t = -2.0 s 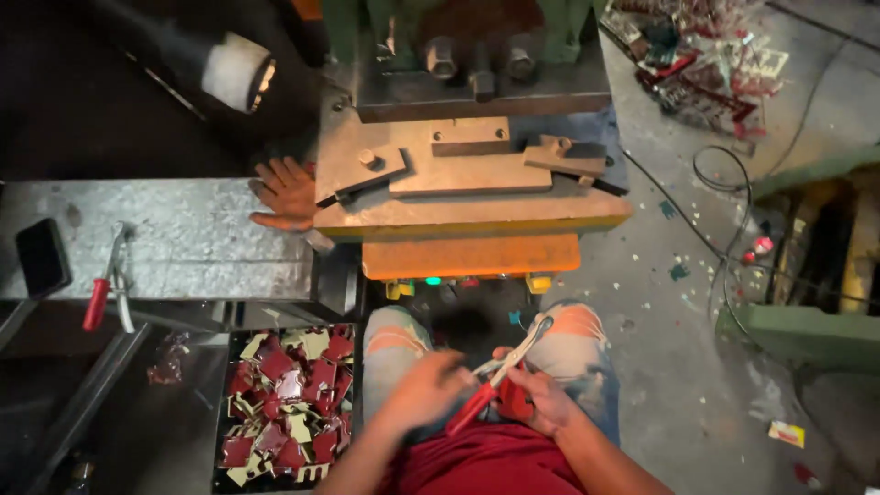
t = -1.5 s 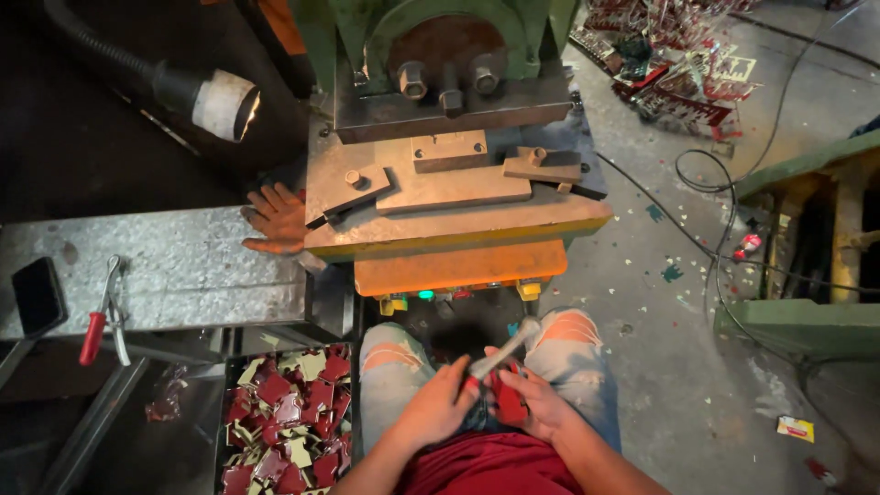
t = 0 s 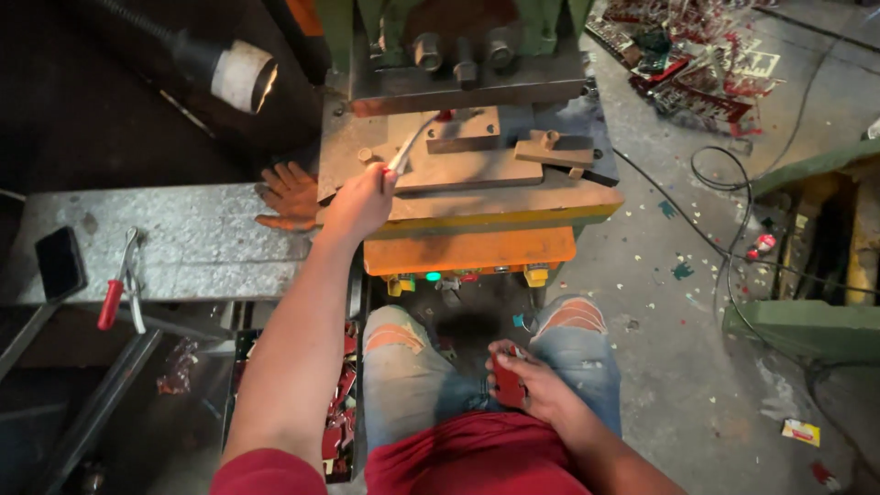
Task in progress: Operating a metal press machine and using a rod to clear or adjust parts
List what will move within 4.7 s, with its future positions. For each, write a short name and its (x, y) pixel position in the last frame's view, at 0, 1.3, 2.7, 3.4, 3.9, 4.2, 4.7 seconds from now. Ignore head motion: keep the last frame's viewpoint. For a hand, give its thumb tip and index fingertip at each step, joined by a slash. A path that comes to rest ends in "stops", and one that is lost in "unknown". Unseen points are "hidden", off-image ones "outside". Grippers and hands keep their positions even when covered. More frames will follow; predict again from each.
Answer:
red-handled metal pliers: (407, 146) (505, 364) (457, 204) (534, 371) (529, 368) (529, 359) (464, 140)
stack of red metal plates: (509, 381) (554, 341) (549, 376) (541, 399) (536, 399) (530, 406) (509, 382)
red notched metal plate: hidden (542, 301) (478, 124) (478, 124) hidden hidden hidden
left hand: (391, 176)/(387, 177) (473, 415)/(481, 388) (449, 246)/(455, 243) (207, 323)/(206, 358) (415, 340)/(429, 338) (501, 401)/(496, 362) (451, 170)/(445, 142)
right hand: (503, 359)/(495, 349) (570, 319)/(550, 286) (538, 388)/(529, 362) (540, 368)/(530, 355) (541, 369)/(530, 350) (518, 380)/(509, 352) (504, 407)/(495, 360)

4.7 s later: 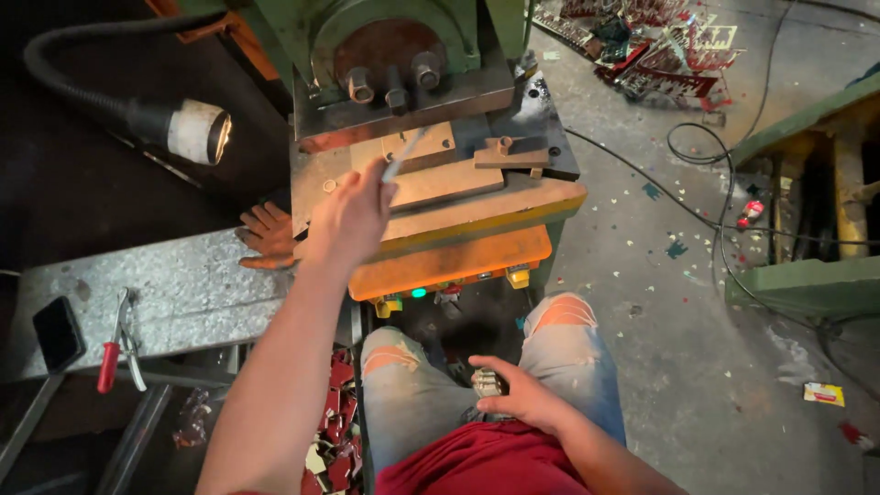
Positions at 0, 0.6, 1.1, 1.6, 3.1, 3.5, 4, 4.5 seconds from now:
red-handled metal pliers: (399, 158) (395, 162) (392, 158) (398, 154) (331, 409) (408, 325) (403, 162) (440, 225)
stack of red metal plates: (487, 384) (511, 378) (508, 374) (513, 369) (459, 346) (500, 350) (511, 380) (509, 376)
red notched metal plate: hidden hidden hidden hidden hidden (410, 268) (407, 137) (405, 140)
left hand: (391, 188)/(382, 163) (382, 197)/(377, 170) (381, 188)/(375, 170) (378, 188)/(372, 181) (337, 461)/(334, 442) (401, 377)/(409, 360) (398, 196)/(402, 201) (435, 266)/(432, 248)
right hand: (484, 409)/(472, 364) (500, 361)/(493, 346) (505, 365)/(497, 346) (517, 362)/(503, 341) (474, 333)/(456, 310) (508, 330)/(490, 312) (498, 366)/(494, 354) (504, 357)/(494, 341)

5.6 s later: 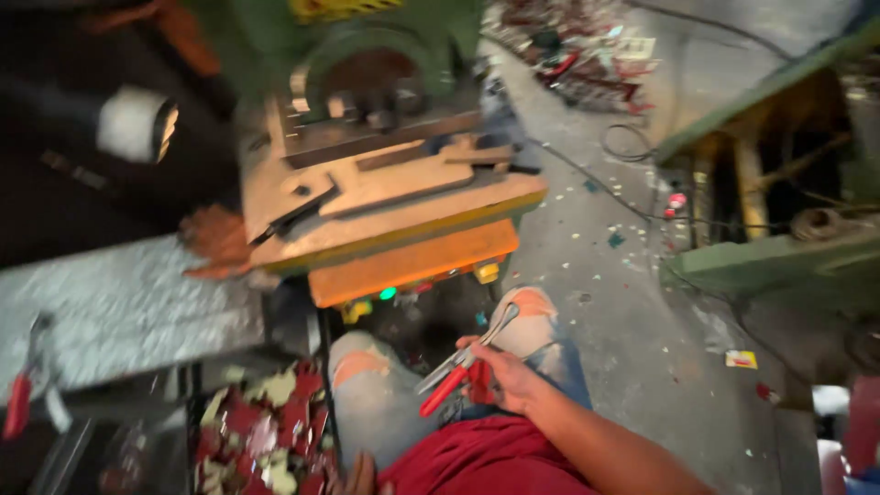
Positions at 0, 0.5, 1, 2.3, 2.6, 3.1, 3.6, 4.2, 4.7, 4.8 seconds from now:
red-handled metal pliers: (467, 357) (468, 366) (442, 308) (352, 174) (348, 166) (355, 159) (348, 157) (308, 186) (132, 443) outside
stack of red metal plates: (480, 381) (477, 398) (472, 387) (460, 382) (462, 381) (460, 380) (460, 379) (455, 381) (478, 357) (476, 357)
red notched metal plate: hidden hidden hidden hidden hidden hidden hidden (339, 147) (118, 370) outside
right hand: (475, 349)/(462, 346) (468, 362)/(453, 356) (467, 355)/(450, 346) (452, 375)/(443, 351) (454, 374)/(446, 351) (457, 368)/(446, 352) (455, 366)/(445, 351) (502, 339)/(488, 320) (492, 346)/(470, 328) (490, 344)/(467, 325)

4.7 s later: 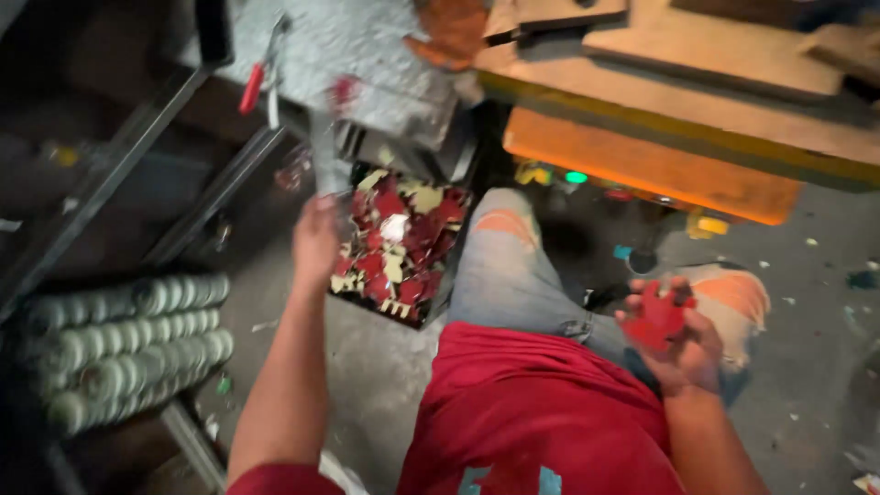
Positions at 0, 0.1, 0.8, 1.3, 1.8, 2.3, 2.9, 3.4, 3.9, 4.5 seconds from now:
red-handled metal pliers: (325, 162) (254, 216) (529, 298) (614, 274) (638, 327) (652, 330) (646, 284) outside outside (543, 167)
stack of red metal plates: (659, 316) (656, 314) (636, 287) (684, 307) (715, 328) (733, 329) (699, 301) (604, 332) (600, 325) (608, 321)
red notched metal plate: (342, 92) (245, 161) hidden hidden hidden hidden hidden hidden hidden hidden
red notched metal plate: hidden hidden hidden (685, 237) (715, 301) (735, 304) (732, 245) outside outside outside
left hand: (299, 216)/(306, 213) (282, 252)/(292, 251) (483, 344)/(489, 315) (557, 323)/(574, 298) (584, 368)/(598, 328) (594, 374)/(613, 333) (596, 334)/(617, 294) (664, 44)/(653, 50) (685, 32)/(661, 48) (547, 212)/(544, 207)
right hand: (688, 319)/(675, 283) (686, 315)/(674, 277) (679, 288)/(662, 247) (751, 307)/(705, 263) (770, 336)/(752, 276) (791, 343)/(746, 270) (754, 314)/(704, 269) (610, 332)/(600, 304) (605, 322)/(597, 294) (613, 317)/(605, 292)

